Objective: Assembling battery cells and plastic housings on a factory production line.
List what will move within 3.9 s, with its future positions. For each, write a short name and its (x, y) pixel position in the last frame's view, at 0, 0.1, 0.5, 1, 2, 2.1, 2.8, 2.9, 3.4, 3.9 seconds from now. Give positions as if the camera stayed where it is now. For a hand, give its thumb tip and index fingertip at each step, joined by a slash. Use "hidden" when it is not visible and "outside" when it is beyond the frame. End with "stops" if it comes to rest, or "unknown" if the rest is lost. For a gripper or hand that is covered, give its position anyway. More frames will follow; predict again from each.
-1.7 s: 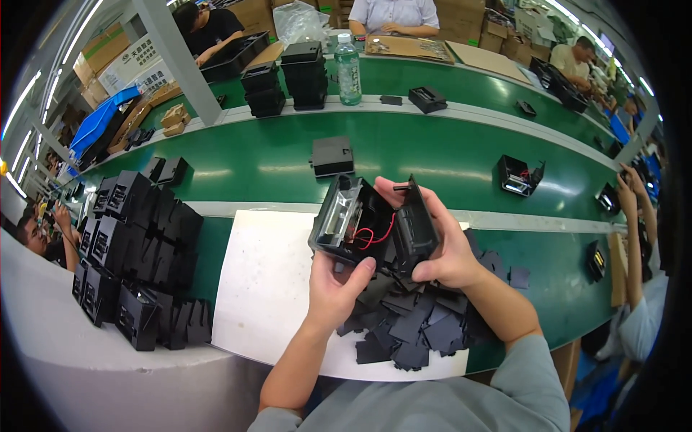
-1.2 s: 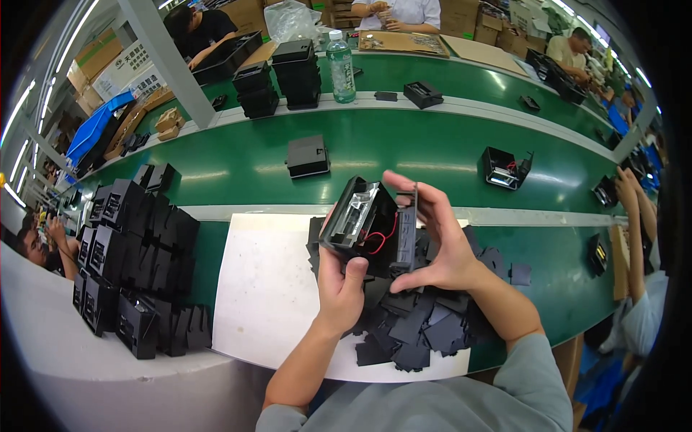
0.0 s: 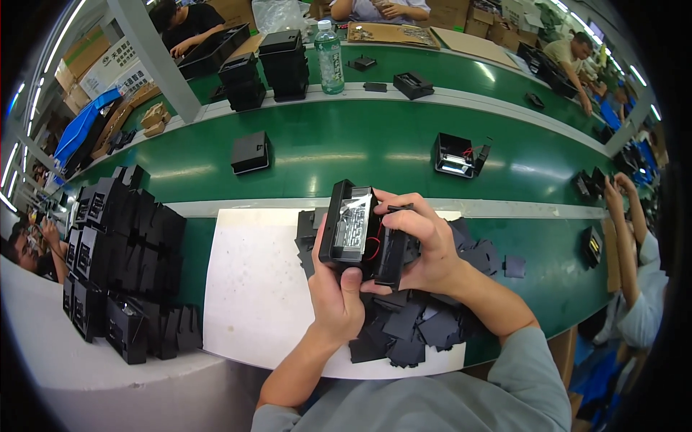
black plastic lamp housing: (362, 232) (362, 230) (361, 224) (357, 231) (381, 245) (380, 245) (259, 250) (257, 250) stops
black plastic lamp housing: (458, 156) (458, 156) (458, 156) (458, 156) (458, 156) (458, 156) (347, 148) (336, 148) (296, 193) (374, 210)
left hand: (355, 266)/(326, 221) (355, 265)/(327, 221) (347, 260)/(323, 218) (362, 264)/(337, 226) (371, 276)/(346, 230) (372, 278)/(347, 231) (236, 260)/(229, 252) (241, 261)/(232, 249) (322, 219)/(267, 182) (377, 258)/(349, 206)
right hand: (366, 283)/(385, 224) (366, 281)/(385, 222) (371, 279)/(386, 198) (378, 280)/(381, 178) (382, 285)/(384, 209) (386, 289)/(386, 210) (363, 142)/(367, 93) (342, 148)/(328, 101) (303, 190)/(293, 131) (385, 263)/(392, 161)

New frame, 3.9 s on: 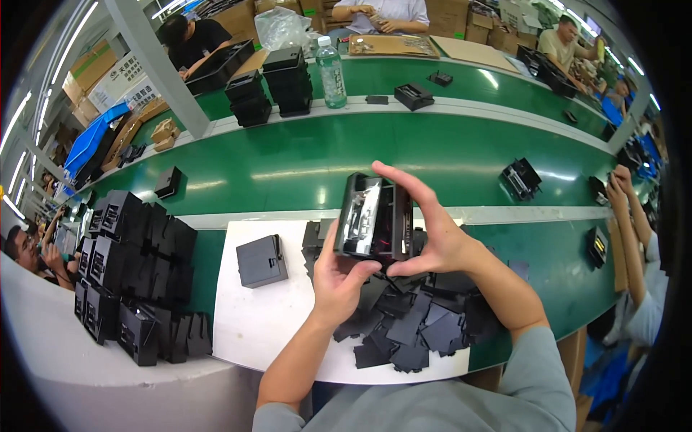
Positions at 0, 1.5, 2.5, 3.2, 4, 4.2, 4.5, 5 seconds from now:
black plastic lamp housing: (373, 219) (388, 239) (379, 186) (242, 169) stops
black plastic lamp housing: (520, 179) (520, 179) (520, 179) (395, 175) (371, 218) (371, 220) (368, 222) (382, 226)
left hand: (379, 265)/(352, 216) (338, 246)/(331, 249) (353, 187)/(343, 183) (388, 230)/(372, 195) (361, 238)/(342, 211) (364, 241)/(337, 215) (362, 237)/(335, 215) (374, 264)/(351, 229)
right hand: (386, 270)/(388, 172) (429, 258)/(426, 237) (452, 211)/(431, 142) (398, 231)/(388, 160) (387, 293)/(399, 188) (382, 292)/(399, 192) (381, 296)/(394, 198) (376, 278)/(391, 199)

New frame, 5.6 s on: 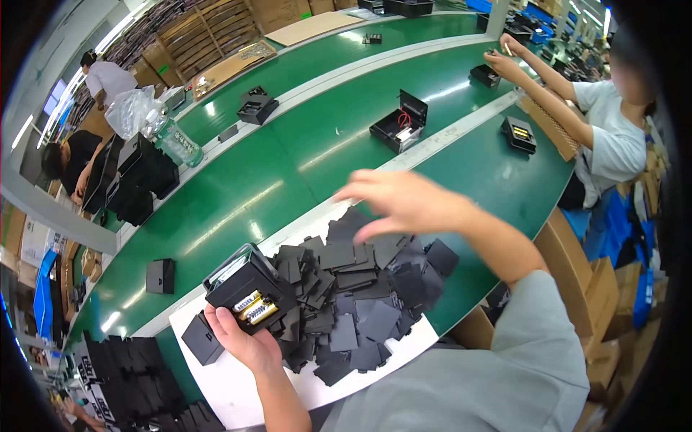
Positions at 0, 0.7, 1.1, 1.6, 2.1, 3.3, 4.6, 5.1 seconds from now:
black plastic lamp housing: (249, 292) (260, 290) (242, 295) (271, 277) (242, 216) (119, 302) stops
black plastic lamp housing: (399, 124) (399, 124) (399, 124) (399, 124) (332, 165) (243, 258) (256, 288) (266, 289)
flat black battery cover: hidden (389, 232) (286, 294) (298, 286) hidden hidden hidden hidden
left hand: (232, 310)/(222, 291) (242, 302)/(242, 299) (270, 304)/(254, 295) (285, 301)/(258, 291) (228, 213)/(223, 212) (287, 279)/(226, 250) (239, 301)/(230, 287) (234, 305)/(238, 298)
right hand: (365, 241)/(343, 199) (403, 249)/(388, 229) (319, 295)/(290, 293) (318, 286)/(283, 221) (355, 172)/(335, 126) (272, 260)/(248, 210) (334, 285)/(316, 240) (428, 305)/(403, 277)

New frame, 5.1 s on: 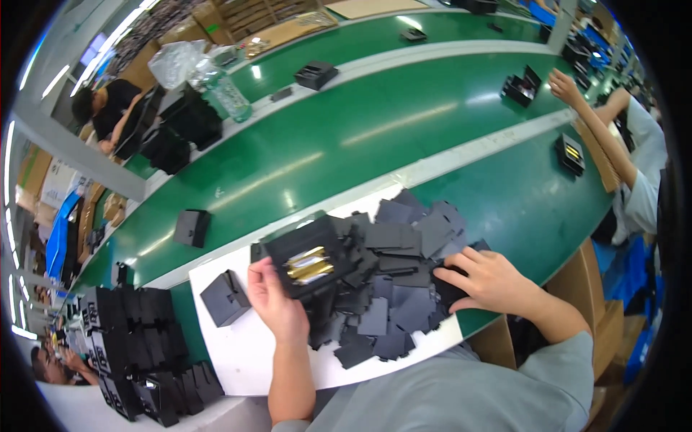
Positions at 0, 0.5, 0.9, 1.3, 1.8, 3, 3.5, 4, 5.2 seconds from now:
black plastic lamp housing: (306, 257) (338, 252) (339, 244) (345, 246) (317, 232) (274, 182) (149, 251) stops
black plastic lamp housing: (521, 86) (521, 86) (521, 86) (521, 86) (521, 86) (449, 102) (317, 263) (282, 255) (271, 244)
flat black battery cover: (452, 284) (367, 264) (326, 268) (337, 268) hidden hidden hidden hidden hidden
left hand: (265, 268)/(270, 262) (285, 272)/(281, 269) (321, 277)/(291, 264) (322, 288)/(291, 267) (308, 259)/(287, 225) (297, 197)/(300, 176) (296, 240)/(305, 227) (278, 265)/(275, 260) (257, 264)/(248, 264)
right hand: (459, 302)/(443, 269) (392, 259)/(371, 242) (348, 269)/(334, 257) (338, 267)/(319, 205) (331, 245)/(320, 206) (446, 116)/(454, 102) (369, 272)/(350, 263) (338, 263)/(324, 214) (387, 238)/(362, 207)

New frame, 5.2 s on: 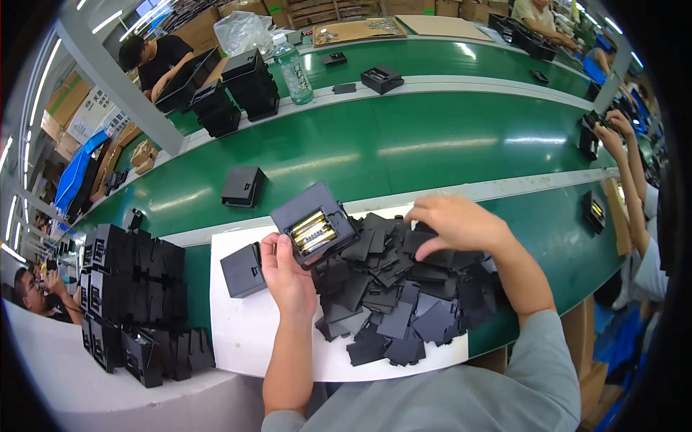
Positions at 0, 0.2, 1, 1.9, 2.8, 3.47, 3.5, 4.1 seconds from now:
black plastic lamp housing: (243, 270) (243, 270) (243, 270) (247, 262) (330, 251) (248, 302) (250, 304) (263, 308)
black plastic lamp housing: (315, 225) (328, 226) (368, 235) (402, 151) (363, 153) stops
flat black battery cover: (419, 242) (417, 241) (370, 250) hidden hidden hidden hidden hidden
left hand: (294, 242)/(284, 239) (302, 244)/(291, 241) (363, 263)/(335, 256) (258, 279)/(233, 260) (296, 267)/(271, 236) (238, 303)/(237, 290) (237, 303)/(236, 291) (249, 309)/(242, 295)
right hand: (423, 246)/(408, 211) (430, 254)/(416, 228) (393, 257)/(381, 238) (411, 145)/(427, 125) (363, 250)/(347, 198) (287, 320)/(259, 311) (286, 322)/(258, 314) (259, 287)/(260, 280)

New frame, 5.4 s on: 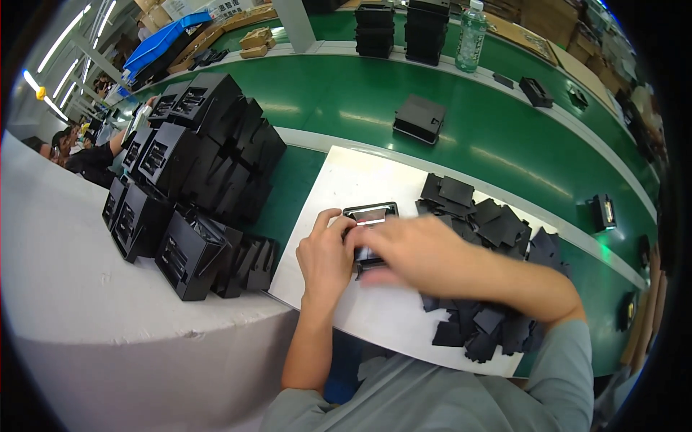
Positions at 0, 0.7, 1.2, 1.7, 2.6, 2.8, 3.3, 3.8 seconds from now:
black plastic lamp housing: (371, 229) (372, 239) (369, 242) (446, 275) (437, 115) (432, 111) (455, 107) (455, 107)
black plastic lamp housing: (602, 212) (602, 212) (602, 212) (602, 212) (542, 165) (540, 171) (529, 215) (534, 216)
left hand: (352, 230)/(351, 224) (362, 264)/(354, 239) (351, 269)/(355, 247) (408, 279)/(414, 280) (433, 105)/(416, 104) (429, 115)/(409, 97) (469, 201)/(472, 181) (476, 227)/(470, 208)
right hand: (382, 270)/(378, 246) (385, 268)/(361, 206) (376, 266)/(359, 208) (440, 291)/(454, 231) (529, 176)/(547, 164) (531, 185)/(542, 166) (531, 237)/(534, 217) (521, 239)/(535, 190)

